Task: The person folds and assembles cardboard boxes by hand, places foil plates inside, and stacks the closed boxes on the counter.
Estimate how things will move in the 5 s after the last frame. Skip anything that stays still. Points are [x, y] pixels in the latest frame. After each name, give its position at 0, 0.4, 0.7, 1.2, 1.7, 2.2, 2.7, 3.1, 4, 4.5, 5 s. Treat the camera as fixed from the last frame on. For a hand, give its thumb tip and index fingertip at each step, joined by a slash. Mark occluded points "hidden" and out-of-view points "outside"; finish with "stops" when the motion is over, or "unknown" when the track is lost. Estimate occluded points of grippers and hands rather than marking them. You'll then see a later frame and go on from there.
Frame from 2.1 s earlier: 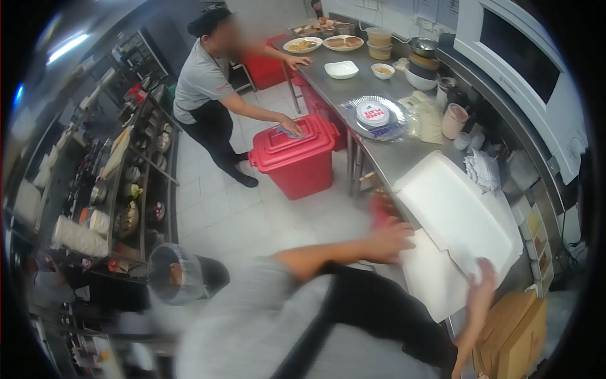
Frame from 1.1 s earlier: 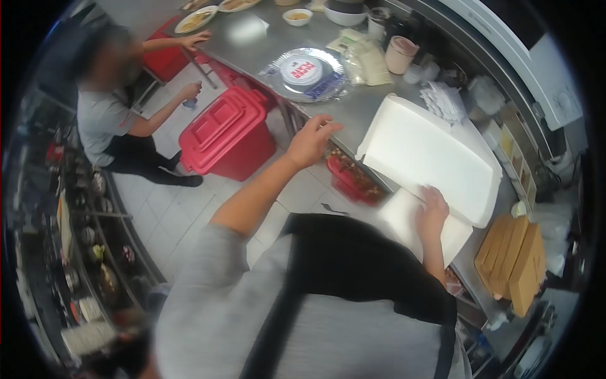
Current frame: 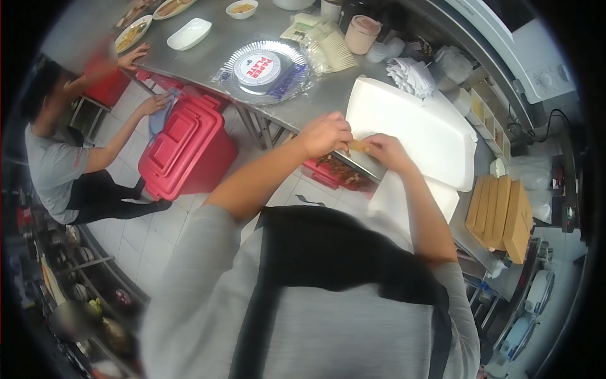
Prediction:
brown Mann Hann cardboard box with white inside: [412, 133] [410, 134] [412, 132] [400, 131] [400, 131] [400, 131] [410, 133] [420, 118] [413, 146] [408, 139] [408, 139]
left hand: [344, 146]/[347, 141] [347, 139]/[345, 135] [347, 140]/[345, 135] [325, 117]/[330, 104] [318, 114]/[320, 104] [318, 115]/[320, 103] [321, 111]/[326, 101] [319, 111]/[324, 101] [293, 80]/[293, 67] [290, 96]/[288, 88] [274, 93]/[273, 90]
right hand: [366, 150]/[365, 147] [361, 148]/[361, 146] [357, 148]/[357, 141] [392, 41]/[390, 21] [347, 0]/outside [462, 113]/[465, 92] [461, 180]/[463, 162] [458, 162]/[456, 158] [425, 198]/[426, 191] [375, 167]/[373, 161] [381, 178]/[381, 174]

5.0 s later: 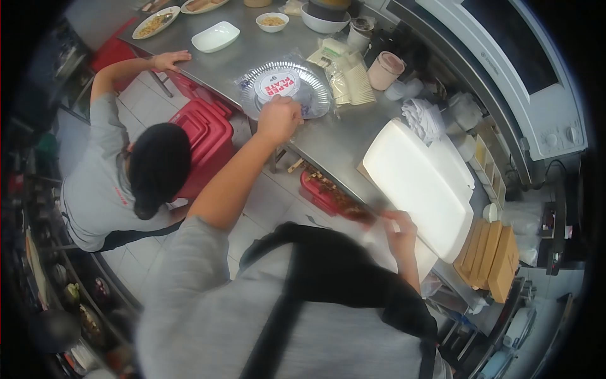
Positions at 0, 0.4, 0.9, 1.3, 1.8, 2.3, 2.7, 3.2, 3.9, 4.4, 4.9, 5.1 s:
brown Mann Hann cardboard box with white inside: [419, 188] [419, 188] [419, 188] [437, 201] [426, 187] [399, 185] [387, 159] [393, 165] [392, 164] [393, 162] stops
round silver foil plate: [292, 93] [301, 107] [440, 148] [440, 204] [439, 199] [391, 197] [386, 187] [395, 200] [396, 198] [393, 194] stops
left hand: [296, 119]/[296, 116] [303, 145]/[302, 143] [304, 177]/[298, 154] [377, 185]/[370, 161] [365, 146]/[363, 130] [347, 129]/[338, 105] [357, 123]/[347, 103] [355, 143]/[351, 118] [354, 143]/[351, 119] [352, 140]/[357, 134] stops
right hand: [385, 218]/[385, 213] [345, 172]/[343, 158] [459, 194]/[462, 187] [441, 243]/[442, 233] [451, 237]/[462, 226] [415, 249]/[409, 250] [397, 175]/[403, 148] [430, 179]/[431, 168] [434, 191]/[435, 182] stops

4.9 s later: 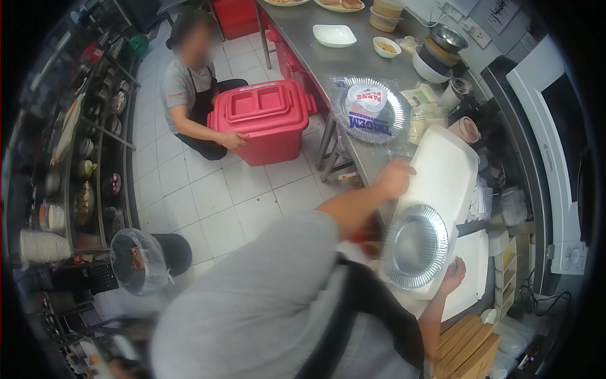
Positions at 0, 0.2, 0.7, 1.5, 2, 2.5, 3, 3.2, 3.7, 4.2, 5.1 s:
brown Mann Hann cardboard box with white inside: [429, 210] [429, 208] [430, 206] [425, 210] [423, 226] [422, 240] [416, 247] [407, 245] [402, 249] [402, 243] [420, 216]
round silver foil plate: [416, 246] [415, 246] [414, 244] [394, 244] [394, 243] [394, 247] [383, 253] hidden hidden hidden hidden
left hand: [405, 178]/[413, 174] [405, 178]/[412, 174] [405, 175]/[414, 171] [415, 172]/[421, 162] [403, 185]/[410, 175] [402, 203]/[412, 184] [396, 213]/[410, 191] [387, 219]/[401, 190] [372, 239]/[406, 199] [367, 250]/[386, 211] [384, 224]/[399, 202]
right hand: [452, 267]/[458, 258] [452, 267]/[459, 258] [455, 262]/[466, 260] [456, 221]/[455, 218] [444, 241]/[448, 238] [436, 248]/[443, 241] [428, 250]/[442, 238] [427, 253]/[437, 243] [432, 255]/[438, 243] [400, 288]/[429, 272] [422, 260]/[443, 250]

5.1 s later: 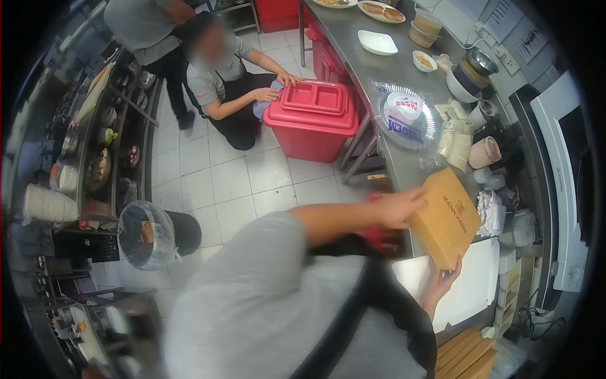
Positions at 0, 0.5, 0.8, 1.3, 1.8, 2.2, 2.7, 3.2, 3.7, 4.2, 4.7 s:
brown Mann Hann cardboard box with white inside: [445, 218] [448, 218] [448, 218] [447, 215] [445, 214] [448, 219] [446, 216] [431, 254] [424, 249] [419, 244] [428, 249]
left hand: [410, 224]/[427, 204] [409, 222]/[419, 211] [408, 225]/[421, 213] [421, 237]/[444, 222] [418, 238]/[442, 226] [414, 225]/[433, 216] [443, 200]/[446, 178] [429, 225]/[437, 194] [450, 200]/[440, 187] [414, 218]/[411, 216] [386, 248]/[393, 248]
right hand: [440, 263]/[460, 256] [440, 263]/[460, 256] [436, 264]/[459, 258] [438, 265]/[443, 264] [441, 268]/[443, 267] [448, 258]/[459, 251] [442, 256]/[454, 247] [474, 268]/[472, 259] [462, 267]/[452, 254] [436, 279]/[429, 266] [420, 299]/[435, 292]

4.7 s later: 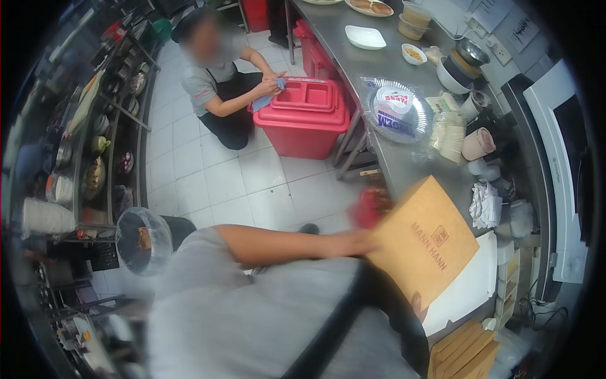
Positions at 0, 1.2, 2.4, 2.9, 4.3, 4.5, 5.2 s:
brown Mann Hann cardboard box with white inside: [423, 244] [422, 224] [477, 374] stops
flat white and brown cardboard box blank: [456, 289] [456, 289] [456, 289] [447, 251] [441, 241] [442, 241] [453, 261]
left hand: [379, 246]/[386, 246] [395, 239]/[398, 220] [413, 214]/[426, 213] [407, 258]/[417, 251] [400, 189]/[413, 189] [387, 176]/[402, 179] [406, 251]/[407, 250]
right hand: [417, 295]/[431, 287] [431, 280]/[440, 272] outside [423, 300]/[438, 286] [442, 297]/[457, 288] [437, 260]/[447, 250] [403, 269]/[406, 265]

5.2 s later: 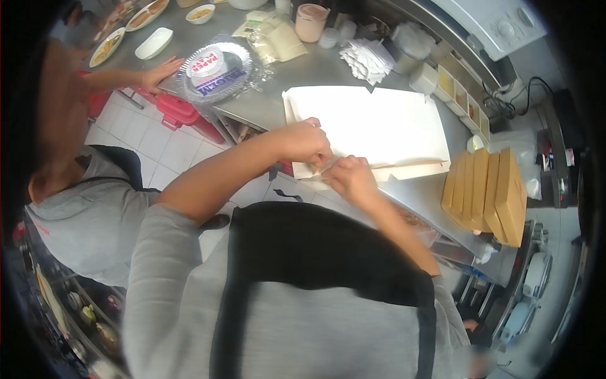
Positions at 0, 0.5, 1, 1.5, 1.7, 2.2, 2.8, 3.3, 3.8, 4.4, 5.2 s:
flat white and brown cardboard box blank: [366, 133] [389, 139] [391, 151] [392, 168] [391, 174] [390, 178] [391, 174] [402, 173] [529, 239] [445, 150] [445, 150]
flat white and brown cardboard box blank: [365, 175] [365, 175] [365, 175] [365, 175] [365, 175] [365, 175] [365, 175] [365, 175] [365, 175] [399, 161] [395, 153]
left hand: [315, 167]/[315, 164] [322, 168]/[328, 159] [343, 184]/[343, 183] [348, 205]/[349, 202] [351, 209]/[350, 205] [355, 209]/[355, 204] [354, 207]/[354, 205] [372, 200]/[387, 188] [323, 185]/[335, 169] [324, 171]/[332, 153] [376, 197]/[379, 194]
right hand: [329, 182]/[327, 177] [341, 192]/[344, 181] [346, 215]/[352, 207] [365, 219]/[370, 223] [366, 222]/[371, 228] [368, 221]/[375, 225] [359, 220]/[367, 223] [382, 206]/[391, 198] unknown

